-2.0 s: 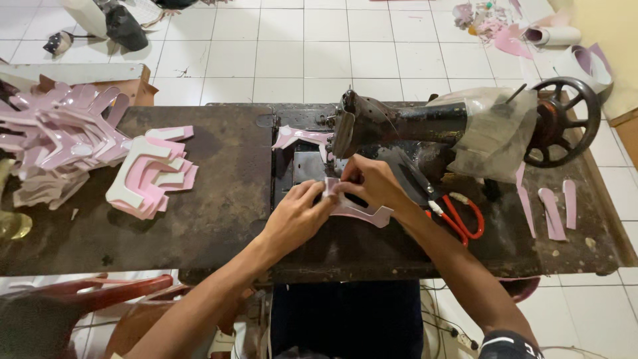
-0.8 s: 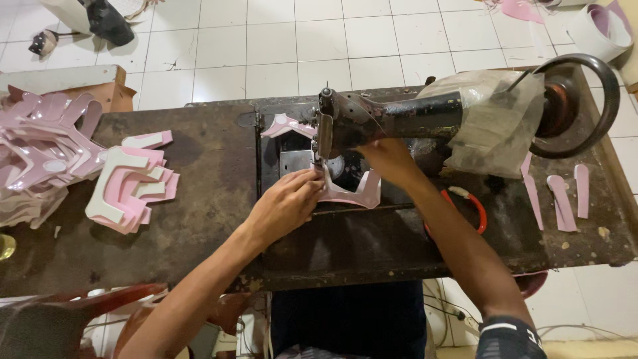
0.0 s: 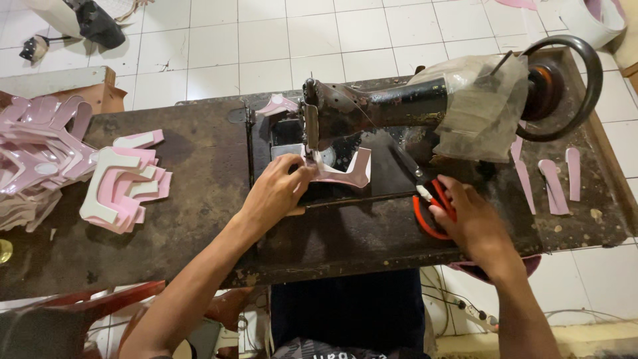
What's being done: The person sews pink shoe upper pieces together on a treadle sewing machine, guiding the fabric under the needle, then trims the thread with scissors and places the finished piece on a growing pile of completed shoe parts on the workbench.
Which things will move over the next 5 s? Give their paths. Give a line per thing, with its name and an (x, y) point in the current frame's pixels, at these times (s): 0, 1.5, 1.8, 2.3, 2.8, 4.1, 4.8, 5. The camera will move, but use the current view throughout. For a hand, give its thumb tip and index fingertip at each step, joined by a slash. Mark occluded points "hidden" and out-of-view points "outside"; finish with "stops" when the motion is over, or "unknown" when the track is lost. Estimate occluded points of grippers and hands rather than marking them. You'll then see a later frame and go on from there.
pink shoe upper with strap: (279, 105) (201, 190) (101, 153) (43, 148) (52, 147) stops
pink shoe upper piece: (337, 176) (328, 175) (328, 175) (328, 175) (328, 175) (326, 166) (337, 156) (336, 157)
stack of pink and white cut pieces: (124, 183) (124, 183) (124, 185) (170, 195) (165, 189) (152, 192) stops
left hand: (306, 182)/(309, 171) (163, 211)/(172, 216) (50, 220)/(27, 218) (91, 234)/(57, 217) (104, 225)/(77, 213) (316, 183)/(316, 159) (319, 177)/(322, 156) (317, 170)/(322, 156)
right hand: (431, 209)/(442, 175) (223, 252)/(217, 215) (90, 227)/(84, 204) outside (154, 205)/(146, 187) (334, 180)/(332, 164) (330, 170)/(327, 161) (330, 167)/(334, 156)

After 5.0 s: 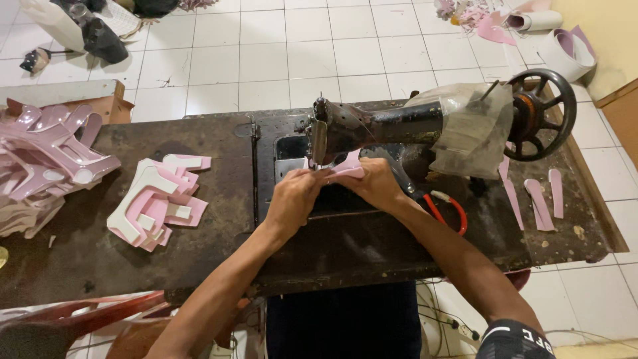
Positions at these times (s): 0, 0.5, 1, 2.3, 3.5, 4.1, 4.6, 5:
pink shoe upper piece: (339, 171) (343, 173) (340, 189) (329, 194) (329, 183) (329, 179) (331, 170) (322, 169)
left hand: (322, 182)/(327, 169) (338, 183)/(336, 172) (333, 208)/(338, 186) (314, 198)/(316, 187) (317, 202)/(327, 184) (310, 195)/(322, 178) (318, 182)/(313, 172) (318, 176)/(315, 156)
right hand: (334, 179)/(338, 170) (341, 183)/(343, 172) (349, 155)/(356, 155) (345, 162)/(348, 161) (349, 200)/(343, 187) (348, 200)/(337, 186) (339, 207)/(326, 194) (342, 142)/(337, 123)

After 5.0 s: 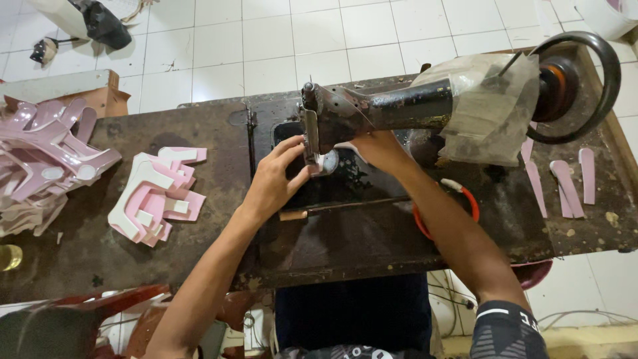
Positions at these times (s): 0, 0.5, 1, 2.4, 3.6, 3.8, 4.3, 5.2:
pink shoe upper piece: (319, 160) (298, 140) (274, 176) (271, 140) (275, 145) stops
pink strap with white backing: (566, 187) (566, 187) (566, 187) (566, 187) (591, 190) (591, 186) (509, 235) (385, 199)
left hand: (312, 169)/(308, 147) (304, 175)/(298, 155) (321, 187)/(311, 181) (303, 164)/(296, 156) (521, 225)/(534, 215) (538, 218)/(548, 207) (530, 235)/(526, 223) (345, 211)/(342, 200)
right hand: (339, 130)/(332, 108) (341, 143)/(342, 149) (344, 144)/(340, 147) (582, 44)/(590, 40) (611, 214)/(625, 208) (611, 211)/(619, 212) (525, 270)/(557, 264) (398, 188)/(398, 178)

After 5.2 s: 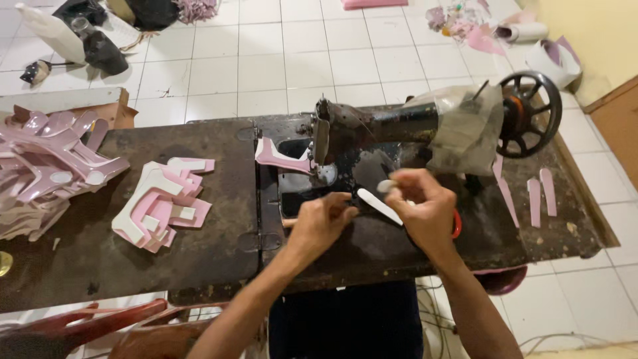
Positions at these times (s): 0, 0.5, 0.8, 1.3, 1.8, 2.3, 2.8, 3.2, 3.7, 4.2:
pink shoe upper piece: (279, 159) (303, 193) (301, 179) (302, 175) (299, 170) (300, 168) (294, 166) (296, 163) (299, 162) (315, 216)
small white round patch: (386, 186) (348, 175) (330, 169) (318, 174) hidden hidden hidden hidden hidden hidden
left hand: (350, 209)/(347, 200) (313, 191)/(308, 176) (308, 200)/(312, 181) (310, 195)/(309, 183) (305, 206)/(314, 174) (308, 186)/(312, 176) (299, 181)/(306, 170) (301, 181)/(307, 172) (307, 181)/(310, 169) (319, 185)/(315, 174)
right hand: (397, 188)/(397, 179) (328, 91)/(320, 93) (340, 161)/(343, 166) (324, 173)/(327, 172) (481, 87)/(489, 83) (427, 163)/(435, 162) (342, 110)/(324, 94) (339, 127)/(330, 112) (348, 148)/(347, 143) (348, 149)/(345, 140)

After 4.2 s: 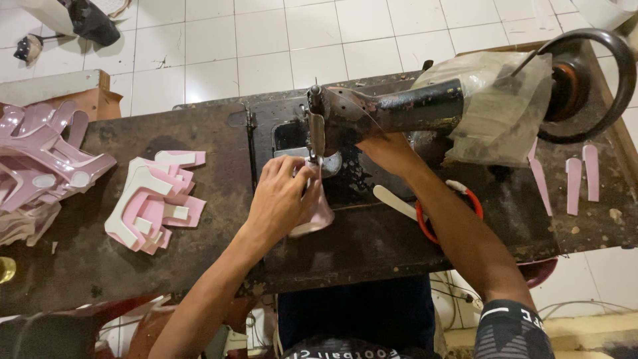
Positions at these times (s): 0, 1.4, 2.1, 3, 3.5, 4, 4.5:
pink shoe upper piece: (317, 211) (328, 166) (310, 150) (299, 132) (282, 130) (301, 169) (334, 191)
left hand: (318, 186)/(313, 174) (327, 196)/(308, 160) (305, 167)/(305, 142) (305, 172)/(306, 153) (307, 174)/(303, 150) (334, 204)/(315, 178) (311, 176)/(299, 170)
right hand: (351, 137)/(348, 127) (356, 138)/(353, 133) (346, 111)/(343, 95) (351, 153)/(342, 149) (349, 146)/(357, 158) (349, 148)/(359, 157) (366, 164)/(363, 154)

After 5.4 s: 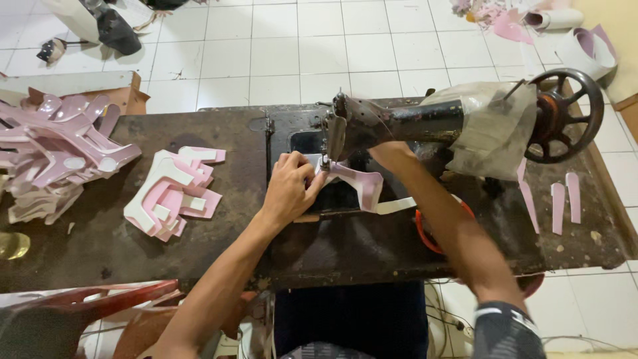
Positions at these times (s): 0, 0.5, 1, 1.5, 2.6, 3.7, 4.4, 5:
pink shoe upper piece: (354, 179) (352, 189) (319, 235) (301, 183) (294, 157) (294, 157) (301, 152) (300, 142)
pink strap with white backing: (396, 205) (396, 205) (396, 205) (395, 213) (358, 159) (353, 164) (353, 163) (351, 168)
left hand: (324, 176)/(310, 182) (322, 188)/(309, 197) (288, 229)/(276, 242) (277, 177)/(260, 180) (323, 193)/(318, 176) (317, 199)/(325, 169) (318, 202)/(329, 166) (316, 184)/(320, 171)
right hand: (352, 110)/(343, 96) (542, 125)/(570, 118) (570, 93)/(585, 99) (408, 215)/(402, 198) (349, 161)/(349, 165) (345, 169)/(353, 162) (579, 111)/(597, 95) (347, 103)/(340, 89)

